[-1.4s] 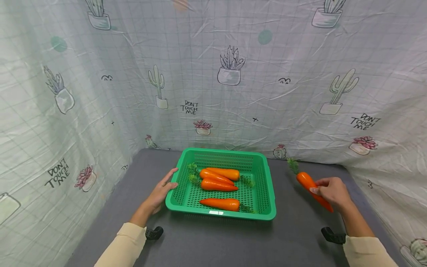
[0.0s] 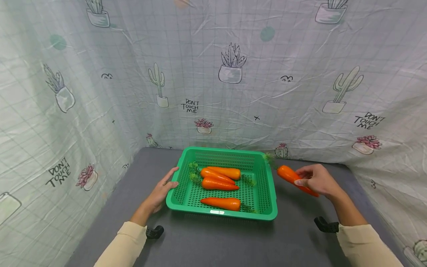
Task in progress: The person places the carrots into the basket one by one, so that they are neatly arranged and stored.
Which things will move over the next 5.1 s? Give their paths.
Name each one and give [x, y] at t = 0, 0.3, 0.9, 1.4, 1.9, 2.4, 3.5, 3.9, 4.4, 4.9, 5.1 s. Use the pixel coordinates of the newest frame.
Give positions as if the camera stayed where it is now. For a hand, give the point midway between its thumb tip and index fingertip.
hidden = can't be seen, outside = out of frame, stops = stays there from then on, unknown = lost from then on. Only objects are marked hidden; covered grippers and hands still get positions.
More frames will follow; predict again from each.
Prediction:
orange toy carrot with green leaves: [296, 180] [293, 179] [285, 179] [277, 180] [271, 181] [264, 181] [247, 182] [242, 183] [236, 184] [232, 186] [231, 186]
right hand: [294, 180] [290, 179] [283, 180] [275, 181] [267, 182] [261, 183] [243, 183] [237, 183] [231, 184] [227, 186] [225, 186]

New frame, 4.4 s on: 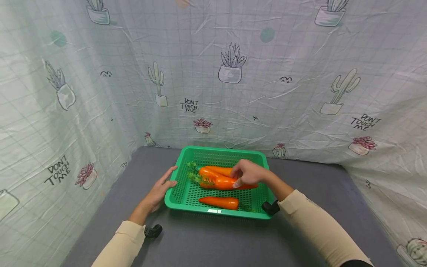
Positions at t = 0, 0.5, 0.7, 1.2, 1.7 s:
orange toy carrot with green leaves: [235, 183] [231, 186] [229, 186] [227, 189] hidden
right hand: [230, 183] [226, 185] [224, 185] [222, 189] unknown

